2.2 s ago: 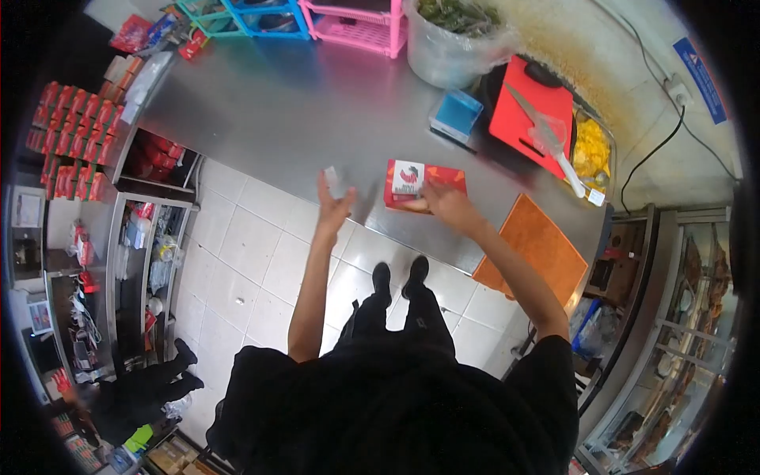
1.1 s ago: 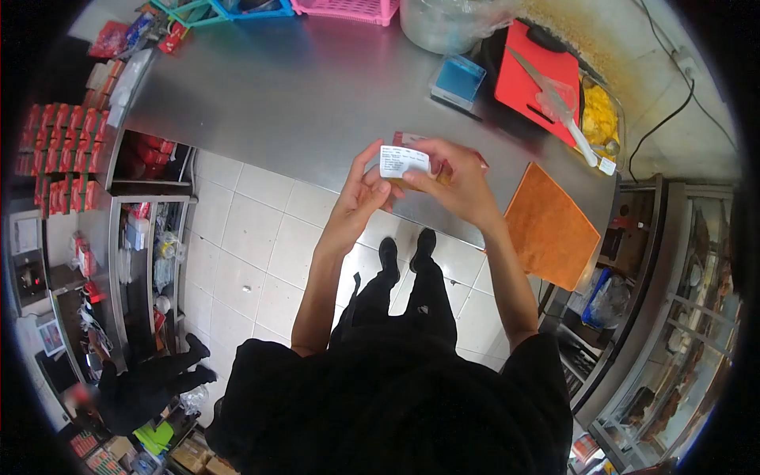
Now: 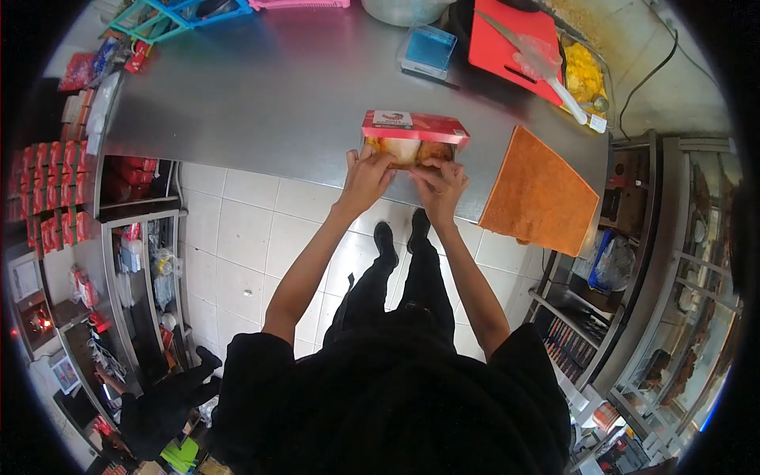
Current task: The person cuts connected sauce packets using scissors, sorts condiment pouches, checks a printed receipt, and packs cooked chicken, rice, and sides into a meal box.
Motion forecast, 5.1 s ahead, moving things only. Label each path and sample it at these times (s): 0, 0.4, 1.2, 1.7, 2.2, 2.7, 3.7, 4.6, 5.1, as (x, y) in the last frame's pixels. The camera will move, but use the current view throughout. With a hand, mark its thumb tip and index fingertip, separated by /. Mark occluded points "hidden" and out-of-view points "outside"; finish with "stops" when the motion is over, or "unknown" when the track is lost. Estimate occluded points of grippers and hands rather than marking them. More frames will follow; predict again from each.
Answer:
red cardboard meal box: (412, 142) (412, 141) (412, 126) (415, 130) (446, 143) hidden hidden hidden hidden
yellowish wrapped rice ball: (400, 148) (400, 148) (398, 142) (397, 151) (557, 190) (592, 359) (642, 384) (691, 318) hidden
sliding glass cabinet door: hidden hidden hidden hidden hidden (676, 421) (706, 370) hidden (691, 403)
left hand: (393, 174)/(394, 162) (391, 170)/(394, 156) (390, 79)/(382, 66) (391, 84)/(386, 73) (477, 106)/(459, 69) (672, 406)/(673, 407) (702, 369)/(705, 366) (722, 327)/(724, 323) (683, 400)/(686, 395)
right hand: (413, 177)/(416, 170) (426, 169)/(427, 150) (409, 140)/(402, 122) (405, 161)/(404, 131) (553, 212)/(568, 173) (592, 362)/(591, 352) (642, 385)/(637, 384) (677, 332)/(678, 334) (585, 422)/(583, 423)

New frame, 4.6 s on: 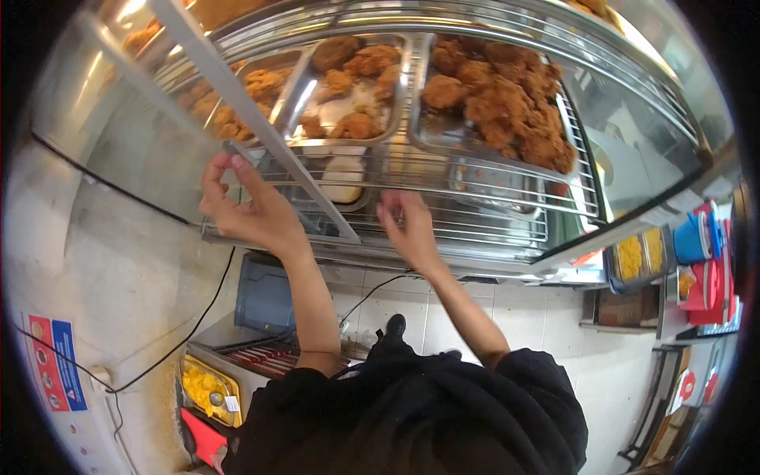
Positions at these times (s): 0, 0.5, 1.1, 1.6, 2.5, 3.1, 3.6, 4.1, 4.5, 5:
sliding glass cabinet door: (214, 137) (558, 140) hidden hidden hidden hidden hidden hidden hidden hidden
white wrapped rice ball: hidden hidden hidden hidden hidden hidden (615, 448) outside outside outside
left hand: (239, 156)/(230, 153) (546, 177)/(527, 169) (591, 187)/(580, 168) (723, 227)/(724, 218) unknown
right hand: (382, 216)/(389, 200) (578, 326)/(581, 321) (677, 296)/(676, 293) unknown

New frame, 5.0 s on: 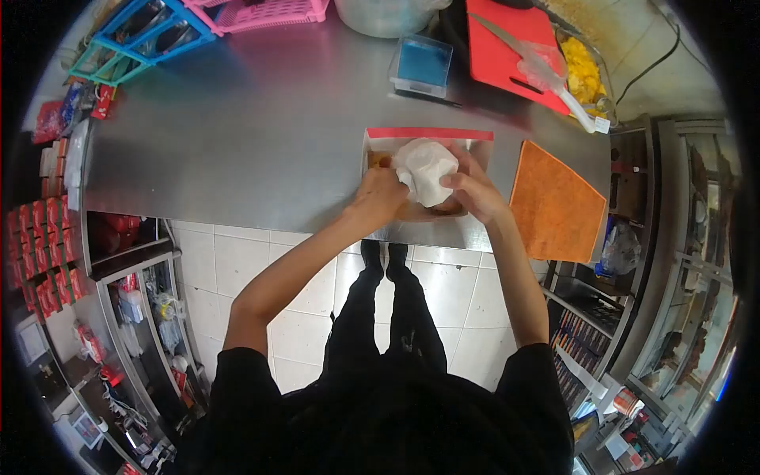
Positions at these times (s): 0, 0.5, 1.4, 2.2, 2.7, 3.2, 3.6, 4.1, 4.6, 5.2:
red cardboard meal box: (425, 176) (422, 173) (251, 121) hidden (22, 226) (74, 133) (77, 123) (70, 131) (65, 132) (60, 140)
white wrapped rice ball: (424, 170) (405, 177) (236, 90) hidden (34, 228) (81, 142) (83, 126) (76, 133) (72, 136) (66, 141)
left hand: (397, 191)/(397, 187) (375, 191)/(371, 189) (138, 249)/(225, 109) unknown
right hand: (443, 180)/(431, 142) (411, 195)/(409, 165) (457, 94)/(462, 144) unknown

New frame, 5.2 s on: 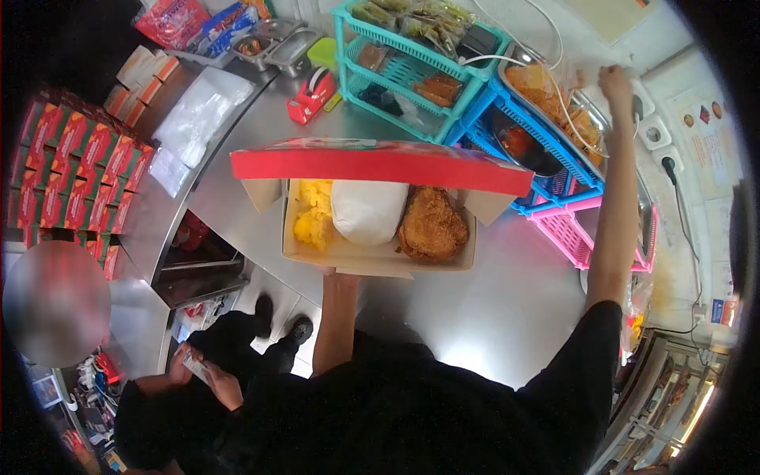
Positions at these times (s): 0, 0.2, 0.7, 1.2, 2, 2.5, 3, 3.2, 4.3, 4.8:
red cardboard meal box: (380, 211) (384, 195) (431, 213) (469, 272) (477, 265) (472, 231) (469, 215) (466, 213) (523, 292) (523, 292)
small white printed label: hidden hidden (429, 268) (459, 303) (479, 276) (475, 242) (470, 230) (466, 224) hidden hidden
white wrapped rice ball: (368, 209) (372, 193) (412, 220) (449, 261) (468, 257) (465, 219) (460, 206) (459, 204) (519, 293) (519, 293)
light orange sauce packet: (584, 81) (624, 95) (402, 211) hidden hidden hidden hidden hidden hidden hidden
long paper receipt: (197, 367) (197, 367) (197, 367) (197, 367) (197, 367) (197, 367) (365, 218) (420, 229) (524, 346) (502, 331)
black pen: hidden hidden hidden hidden hidden hidden hidden hidden (590, 344) (568, 352)
left hand: (287, 222)/(333, 177) (294, 216)/(343, 171) (334, 224)/(383, 189) (389, 271)/(443, 243) (428, 267)/(437, 261) (368, 184)/(363, 183) (367, 221)/(363, 206) (410, 243)/(414, 220) (498, 327)/(501, 314) (479, 340)/(494, 307)
right hand: (598, 71)/(603, 74) (669, 100)/(661, 94) (451, 227)/(445, 206) (512, 294)/(514, 292) (508, 294)/(502, 279) (499, 262)/(491, 254) (492, 249)/(490, 238) (493, 248)/(495, 234) (574, 341)/(577, 336) (575, 338)/(580, 331)

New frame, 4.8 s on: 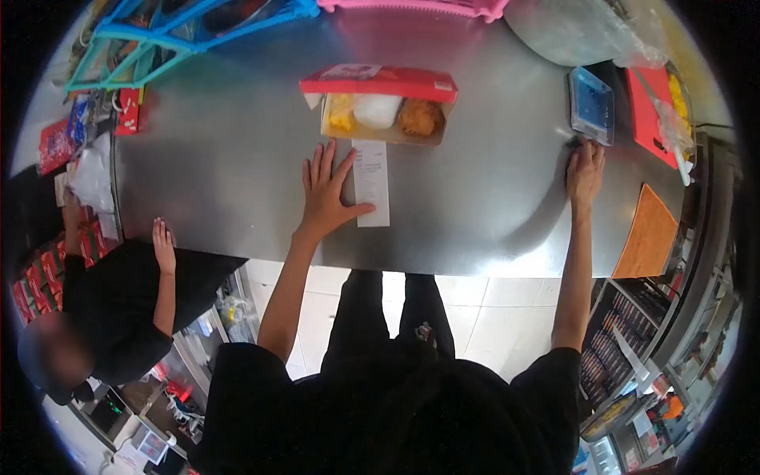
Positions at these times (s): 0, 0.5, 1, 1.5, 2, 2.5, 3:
black pen: (552, 177) (453, 216) (384, 215) (472, 197) (547, 136) stops
clear plastic glove: hidden hidden hidden hidden (707, 149) (695, 129) (699, 154)
left hand: (372, 208)/(354, 152) (367, 219)/(353, 152) (367, 220)/(353, 153) (366, 221)/(350, 161) (575, 181)/(563, 179) (703, 132)/(695, 133) (695, 192)/(698, 175)
right hand: (580, 151)/(583, 137) (451, 197)/(441, 190) (374, 201)/(379, 198) (458, 187)/(465, 203) (694, 147)/(698, 149) (682, 118)/(683, 121) (689, 170)/(676, 157)

